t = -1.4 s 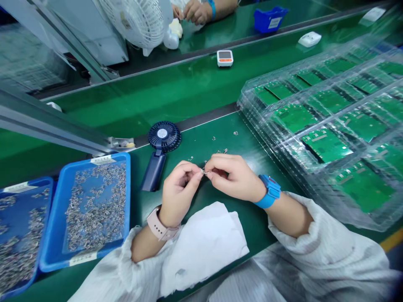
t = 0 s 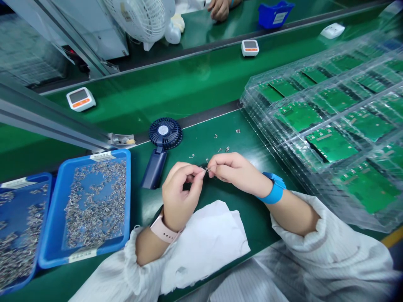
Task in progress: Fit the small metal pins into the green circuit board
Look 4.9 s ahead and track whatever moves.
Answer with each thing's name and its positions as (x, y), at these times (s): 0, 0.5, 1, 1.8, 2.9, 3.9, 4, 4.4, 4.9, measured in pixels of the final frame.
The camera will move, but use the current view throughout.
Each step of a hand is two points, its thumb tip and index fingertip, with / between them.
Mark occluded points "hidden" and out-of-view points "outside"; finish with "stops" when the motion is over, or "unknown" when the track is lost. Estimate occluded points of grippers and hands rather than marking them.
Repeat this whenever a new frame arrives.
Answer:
right hand: (215, 169)/(212, 178) (212, 170)/(213, 179) (212, 173)/(213, 181) (213, 175)/(217, 183) (212, 168)/(211, 174) (207, 173)/(214, 179) (212, 170)/(212, 176) (209, 174)/(204, 172) (210, 177)/(205, 178)

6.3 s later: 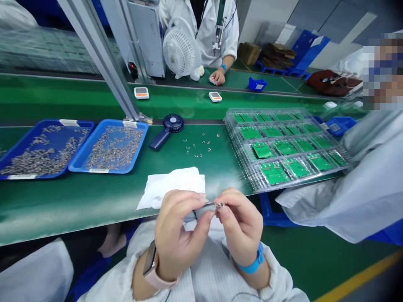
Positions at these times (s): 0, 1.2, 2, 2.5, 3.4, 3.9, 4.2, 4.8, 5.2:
small tangled metal pins: (218, 206) (208, 220) (214, 228) (215, 250) (210, 253) (212, 246) (212, 235) (208, 222) (207, 222)
left hand: (207, 208)/(209, 205) (197, 218)/(204, 223) (201, 240)/(209, 237) (209, 242)/(218, 253) (216, 241)/(207, 255) (217, 232)/(209, 245) (214, 224)/(209, 236) (199, 222)/(205, 222) (196, 223)/(202, 223)
right hand: (218, 206)/(212, 205) (217, 226)/(215, 225) (221, 230)/(214, 229) (223, 240)/(212, 244) (219, 248)/(214, 252) (219, 238)/(217, 240) (217, 231)/(219, 239) (213, 219)/(213, 226) (211, 221)/(210, 221)

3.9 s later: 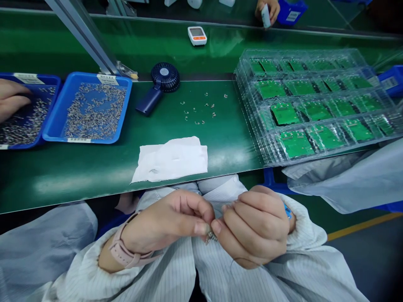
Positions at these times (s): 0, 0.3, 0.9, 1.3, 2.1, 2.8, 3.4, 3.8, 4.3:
small tangled metal pins: (212, 236) (213, 223) (207, 206) (206, 206) (200, 207) (195, 209) (197, 215) stops
left hand: (219, 228)/(208, 235) (216, 214)/(209, 223) (196, 206)/(203, 208) (192, 205)/(199, 209) (194, 209)/(206, 211) (188, 210)/(195, 215) (192, 218)/(195, 210) (182, 217)/(188, 211) (187, 205)/(192, 209)
right hand: (222, 224)/(219, 223) (219, 217)/(222, 225) (214, 202)/(215, 211) (212, 204)/(210, 207) (209, 203)/(206, 207) (202, 210)/(197, 214) (205, 215)/(201, 219) (206, 220)/(199, 227) (202, 217)/(203, 223)

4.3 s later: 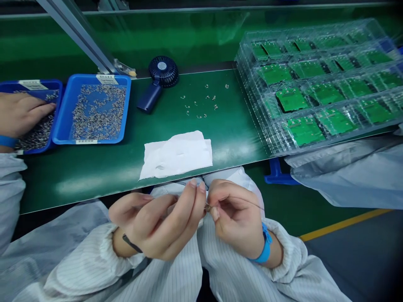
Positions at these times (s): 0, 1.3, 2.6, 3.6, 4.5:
small tangled metal pins: (208, 207) (199, 173) (195, 161) (194, 135) (196, 137)
left hand: (194, 198)/(199, 202) (194, 175)/(197, 182) (190, 165)/(196, 163) (189, 138)/(196, 138) (191, 141)/(193, 140)
right hand: (210, 209)/(211, 214) (206, 179)/(199, 172) (203, 163)/(195, 160) (200, 137)/(194, 133) (200, 134)/(198, 133)

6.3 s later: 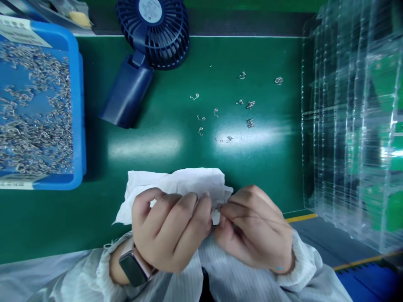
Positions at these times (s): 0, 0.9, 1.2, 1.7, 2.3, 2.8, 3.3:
small tangled metal pins: (215, 209) (214, 210) (214, 206) (219, 206) (203, 193) hidden hidden
left hand: (206, 208)/(209, 203) (206, 209)/(213, 228) (201, 206)/(216, 208) (200, 204)/(215, 201) (195, 196)/(207, 188) (168, 201)/(176, 192) (284, 162)/(262, 156)
right hand: (222, 212)/(216, 219) (221, 221)/(216, 216) (221, 221)/(218, 218) (233, 213)/(226, 216) (220, 199)/(216, 198) (234, 178)/(227, 169) (300, 156)/(296, 139)

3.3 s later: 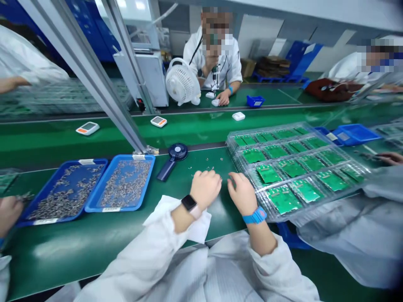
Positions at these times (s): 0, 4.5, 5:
green circuit board: (284, 200) (282, 199) (202, 164)
left hand: (219, 181)/(216, 184) (215, 276)/(240, 267) (178, 194)/(189, 199)
right hand: (230, 181)/(227, 176) (287, 198)/(292, 203) (205, 173)/(203, 176)

